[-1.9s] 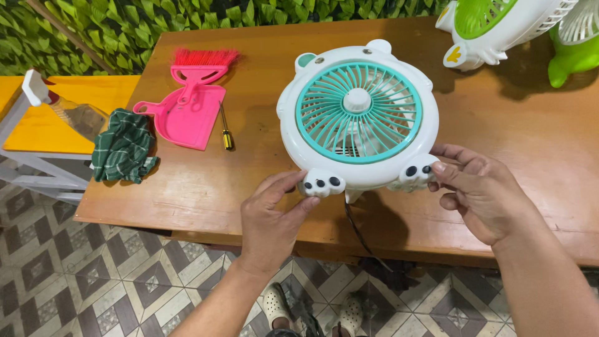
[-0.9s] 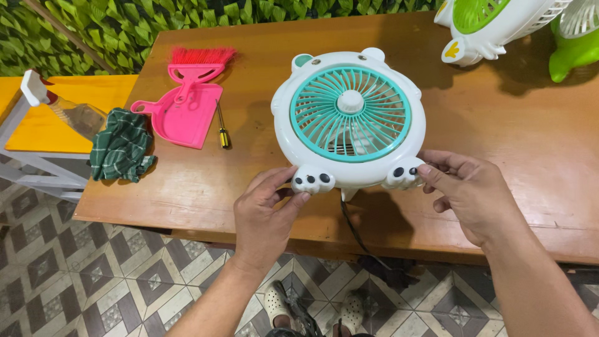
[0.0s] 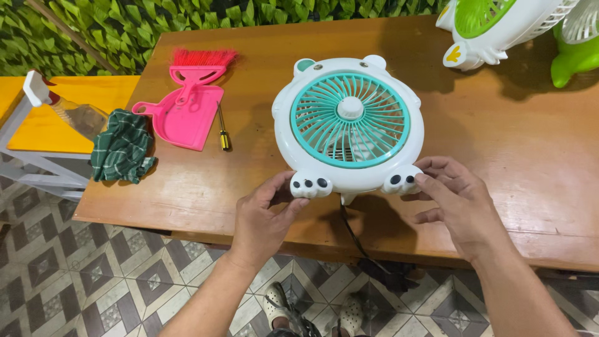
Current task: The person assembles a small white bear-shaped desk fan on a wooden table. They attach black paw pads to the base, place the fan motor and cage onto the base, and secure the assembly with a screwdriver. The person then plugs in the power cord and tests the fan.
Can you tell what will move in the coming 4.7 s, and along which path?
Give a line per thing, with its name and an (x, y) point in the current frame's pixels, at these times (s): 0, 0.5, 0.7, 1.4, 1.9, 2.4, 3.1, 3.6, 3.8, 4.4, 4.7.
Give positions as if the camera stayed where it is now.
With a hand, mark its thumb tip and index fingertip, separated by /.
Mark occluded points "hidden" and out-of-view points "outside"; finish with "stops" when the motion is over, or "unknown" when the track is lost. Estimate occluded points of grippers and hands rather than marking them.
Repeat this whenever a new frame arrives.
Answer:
white and teal bear-shaped fan: (348, 124) (345, 126) (348, 127) (339, 125) (339, 130) (338, 133) (326, 139) (318, 126) (310, 87) (316, 131) (317, 133)
left hand: (305, 200)/(296, 172) (302, 197)/(298, 171) (302, 198)/(298, 174) (271, 170)/(289, 180) (300, 178)/(288, 173) (261, 121)/(273, 130) (255, 136)/(267, 143) (247, 127)/(258, 127) (253, 112)/(261, 104) (250, 130)/(269, 137) (255, 139)/(263, 145)
right hand: (421, 178)/(417, 168) (397, 198)/(402, 166) (403, 193)/(404, 167) (419, 164)/(417, 143) (407, 159)/(400, 152) (407, 105)/(392, 126) (378, 94)/(374, 108) (362, 73)/(363, 89) (351, 73)/(370, 53) (321, 183)/(311, 166) (335, 196)/(328, 179)

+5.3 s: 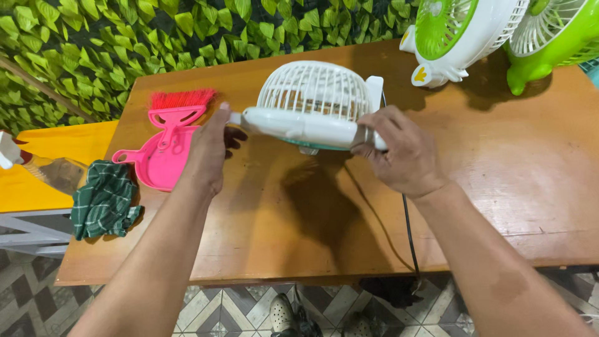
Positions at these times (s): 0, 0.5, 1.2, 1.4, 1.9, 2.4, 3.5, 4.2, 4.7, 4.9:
white and teal bear-shaped fan: (313, 110) (318, 128) (303, 117) (308, 112) (350, 125) (356, 155) (358, 165) (362, 156) (371, 159) (371, 159)
left hand: (225, 110)/(239, 126) (261, 137)/(246, 105) (241, 135)/(239, 114) (240, 127)/(242, 107) (282, 138)/(286, 117) (289, 168)/(300, 156) (302, 163)/(309, 169) (308, 179)/(301, 170) (185, 212)/(185, 200) (146, 221)/(149, 210)
right hand: (357, 148)/(364, 126) (379, 114)/(381, 99) (359, 158)/(356, 134) (363, 155)/(362, 132) (400, 171)/(400, 151) (419, 199)/(408, 184) (421, 198)/(418, 200) (413, 176)/(434, 185) (233, 172)/(240, 140) (257, 153)/(288, 125)

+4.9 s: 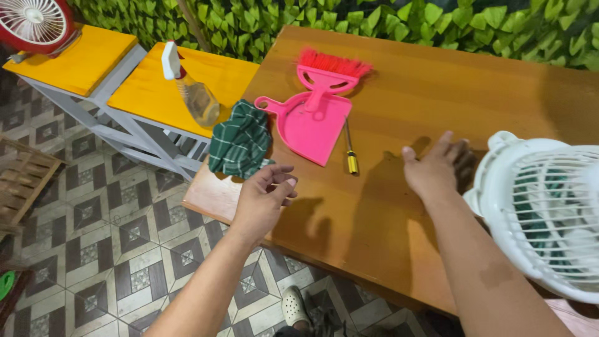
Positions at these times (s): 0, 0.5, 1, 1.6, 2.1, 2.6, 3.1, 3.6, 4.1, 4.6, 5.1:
white and teal bear-shaped fan: (548, 213) (548, 213) (548, 213) (548, 213) (548, 213) (548, 213) (548, 213) (579, 208) (575, 210) stops
yellow and black screwdriver: (350, 152) (350, 152) (350, 152) (350, 152) (350, 152) (350, 152) (350, 152) (350, 152) (350, 152) (376, 151) (595, 207)
left hand: (293, 183)/(293, 171) (267, 175)/(268, 166) (310, 171)/(310, 162) (348, 166)/(351, 158) (350, 164)/(356, 158) (416, 188)/(423, 198) (464, 197)/(459, 192) (468, 206)/(475, 187) (385, 160)/(388, 150) (332, 147)/(335, 142) (452, 219)/(442, 181)
right hand: (406, 151)/(452, 133) (414, 171)/(414, 167) (415, 176)/(412, 174) (409, 178)/(411, 177) (406, 180)/(406, 177) (428, 199)/(427, 196) (542, 220)/(532, 209) (521, 210)/(514, 209) (416, 167)/(422, 162) (386, 162)/(388, 156) outside

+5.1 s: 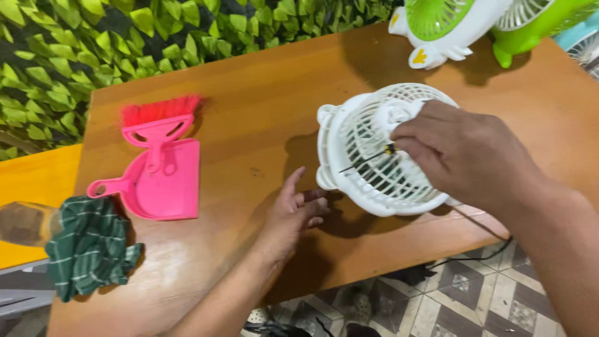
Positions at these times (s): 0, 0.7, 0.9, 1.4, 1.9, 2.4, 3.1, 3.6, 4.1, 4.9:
white and teal bear-shaped fan: (391, 150) (401, 154) (403, 152) (401, 153) (405, 152) (399, 154) (398, 151) (393, 153) (397, 154) (405, 151)
yellow and black screwdriver: (379, 154) (388, 169) (386, 168) (377, 171) (388, 172) (391, 174) (379, 177) hidden hidden hidden
left hand: (320, 203)/(303, 172) (353, 188)/(343, 180) (355, 188)/(346, 179) (354, 192)/(346, 183) (359, 193)/(354, 181) (353, 193)/(342, 186) (355, 191)/(346, 183) (351, 195)/(340, 190) (355, 195)/(347, 191) (367, 195)/(351, 186)
right hand: (401, 143)/(395, 133) (402, 154)/(401, 152) (391, 150)/(389, 146) (372, 160)/(381, 137) (383, 164)/(383, 135) (387, 167)/(376, 151) (387, 179)/(335, 148) (391, 181)/(335, 156) (397, 184)/(349, 174) (386, 207)/(339, 174)

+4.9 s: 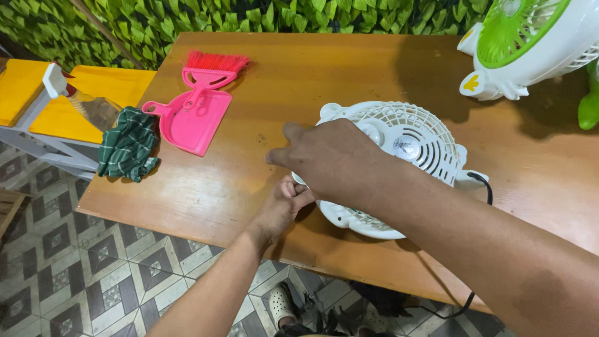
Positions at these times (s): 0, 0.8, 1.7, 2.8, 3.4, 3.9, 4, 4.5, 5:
yellow and black screwdriver: hidden hidden (305, 179) (292, 135) (251, 107) (233, 139) (234, 142) (246, 132) (244, 134)
left hand: (320, 192)/(318, 181) (320, 191)/(309, 187) (313, 194)/(320, 186) (310, 193)/(304, 172) (179, 122)/(184, 115) (185, 113)/(174, 105) (189, 116)/(179, 100) (171, 77)/(171, 65) (188, 114)/(188, 111)
right hand: (303, 201)/(272, 156) (335, 186)/(310, 161) (315, 182)/(287, 149) (291, 127)/(285, 120) (253, 101)/(253, 90) (239, 136)/(240, 123) (242, 137)/(243, 125) (253, 130)/(257, 119) (251, 131)/(254, 121)

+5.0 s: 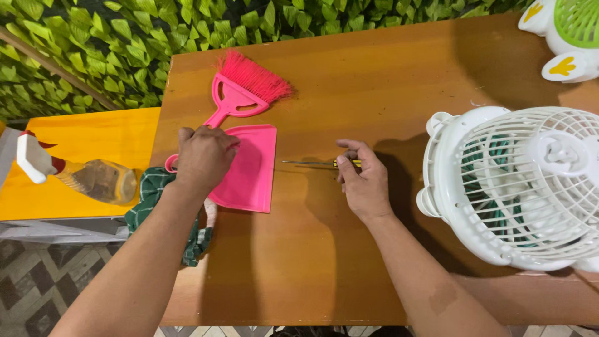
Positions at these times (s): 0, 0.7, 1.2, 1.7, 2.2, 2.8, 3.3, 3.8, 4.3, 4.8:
white and teal bear-shaped fan: (515, 187) (515, 187) (515, 187) (506, 191) (507, 190) (500, 192) (500, 185) (504, 196) (508, 194) (509, 193)
yellow and black screwdriver: (328, 164) (350, 206) (557, 181) (529, 140) (504, 138) (492, 143) (598, 70) (576, 117) (549, 120) hidden
small dark screw: hidden (323, 136) (480, 90) hidden hidden hidden hidden hidden hidden hidden
left hand: (236, 150)/(234, 146) (310, 133)/(307, 130) (452, 88)/(449, 90) (464, 172)/(447, 156) (464, 172)/(449, 150) (461, 174)/(450, 150) (440, 168)/(433, 151) (463, 172)/(447, 152) (465, 173)/(450, 151) (467, 173)/(454, 150)
right hand: (339, 159)/(337, 145) (335, 142)/(340, 131) (516, 94)/(521, 74) (495, 119)/(491, 112) (478, 124)/(475, 115) (476, 124)/(477, 110) outside (588, 95)/(577, 80) (565, 96)/(546, 82) (520, 110)/(502, 88)

